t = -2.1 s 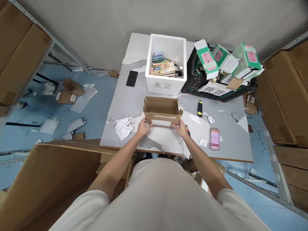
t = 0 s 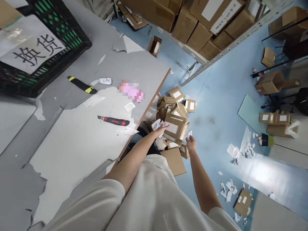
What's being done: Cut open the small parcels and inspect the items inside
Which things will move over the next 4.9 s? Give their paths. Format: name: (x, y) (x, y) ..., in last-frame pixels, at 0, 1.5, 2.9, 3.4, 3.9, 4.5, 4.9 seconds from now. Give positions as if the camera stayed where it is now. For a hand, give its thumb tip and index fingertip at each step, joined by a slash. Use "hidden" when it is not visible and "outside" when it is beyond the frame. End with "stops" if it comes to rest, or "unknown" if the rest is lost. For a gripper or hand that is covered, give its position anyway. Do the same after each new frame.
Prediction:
long taped cardboard parcel with white labels: hidden (121, 186) (133, 172) (132, 174) outside outside (64, 177)
left hand: (169, 125)/(166, 124) (124, 189)/(125, 187) (132, 175)/(138, 176) (137, 181)/(139, 177) outside/(140, 222) outside (37, 220)/(43, 202)

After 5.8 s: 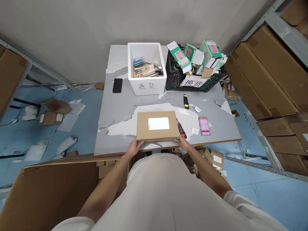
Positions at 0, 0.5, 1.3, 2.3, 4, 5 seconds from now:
red and black utility knife: (181, 129) (181, 129) (181, 129) (181, 129) hidden (151, 120)
left hand: (144, 141)/(143, 139) (144, 133)/(139, 124) (142, 135)/(139, 131) (144, 145)/(144, 139) (148, 133)/(145, 126) (153, 134)/(154, 127)
right hand: (175, 140)/(173, 132) (173, 135)/(176, 121) unknown

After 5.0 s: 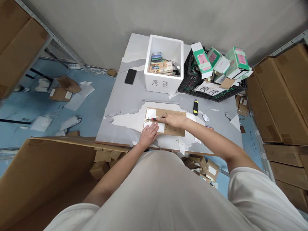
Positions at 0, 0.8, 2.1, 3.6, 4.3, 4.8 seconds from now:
red and black utility knife: (159, 119) (204, 126) (196, 143) hidden (180, 143) (187, 117)
left hand: (158, 134)/(160, 128) (161, 137)/(160, 124) (159, 137)/(158, 115) (151, 137)/(147, 136) (159, 104)/(159, 100) (143, 126)/(139, 122)
right hand: (166, 121)/(155, 120) (207, 131)/(204, 124) (197, 149)/(195, 138) unknown

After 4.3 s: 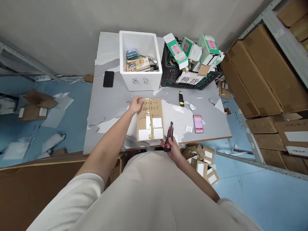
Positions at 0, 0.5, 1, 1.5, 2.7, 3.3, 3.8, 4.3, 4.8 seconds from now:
red and black utility knife: (169, 136) (171, 109) (177, 126) (177, 126) (179, 141) (172, 129) (175, 117) (177, 131) (176, 130)
left hand: (142, 102)/(142, 98) (129, 128)/(125, 124) (148, 134)/(144, 113) (149, 133)/(144, 114) (149, 134)/(144, 114) (129, 133)/(128, 127) (129, 124)/(132, 125) (131, 140)/(130, 132) (133, 138)/(133, 132)
right hand: (169, 137)/(169, 134) (171, 111)/(170, 107) (177, 129)/(178, 120) (177, 128)/(177, 119) (180, 144)/(179, 134) (166, 133)/(169, 129) (168, 120)/(172, 121) (172, 133)/(173, 130) (170, 132)/(173, 132)

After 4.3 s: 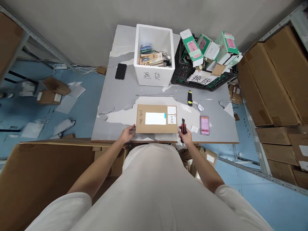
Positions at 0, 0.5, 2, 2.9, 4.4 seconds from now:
long taped cardboard parcel with white labels: (156, 119) (158, 118) (157, 117) (157, 110) (156, 114)
red and black utility knife: (183, 129) (182, 127) (150, 113) (190, 118) (185, 120)
left hand: (138, 133)/(137, 125) (140, 130)/(140, 125) (155, 130)/(156, 122) (152, 127)/(146, 108) (146, 128)/(145, 106)
right hand: (178, 130)/(180, 128) (176, 129)/(179, 130) (157, 116)/(148, 113) (191, 121)/(192, 114) (188, 123)/(184, 116)

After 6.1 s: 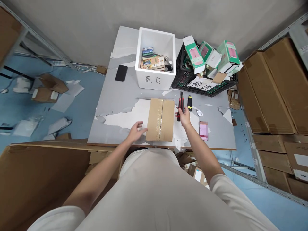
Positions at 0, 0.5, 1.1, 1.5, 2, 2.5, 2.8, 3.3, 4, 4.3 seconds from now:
long taped cardboard parcel with white labels: (161, 120) (158, 120) (155, 123) (155, 123) (154, 122) (155, 124) (155, 124) (156, 122) stops
red and black utility knife: (181, 106) (177, 139) (183, 122) (182, 134) (185, 129) (185, 140) (182, 149) (186, 143) (181, 125) (181, 128)
left hand: (147, 127)/(143, 121) (151, 102)/(151, 99) (138, 127)/(138, 115) (151, 138)/(148, 115) (151, 136)/(148, 115) (150, 138)/(148, 116) (151, 138)/(148, 116) (153, 136)/(147, 116) (148, 136)/(149, 128) (147, 137)/(149, 128)
right hand: (178, 109)/(180, 108) (176, 141)/(176, 138) (181, 125)/(182, 121) (182, 137)/(184, 129) (186, 134)/(182, 125) (185, 143)/(183, 133) (182, 151)/(182, 141) (185, 148)/(186, 137) (178, 132)/(180, 124) (179, 123)/(183, 115)

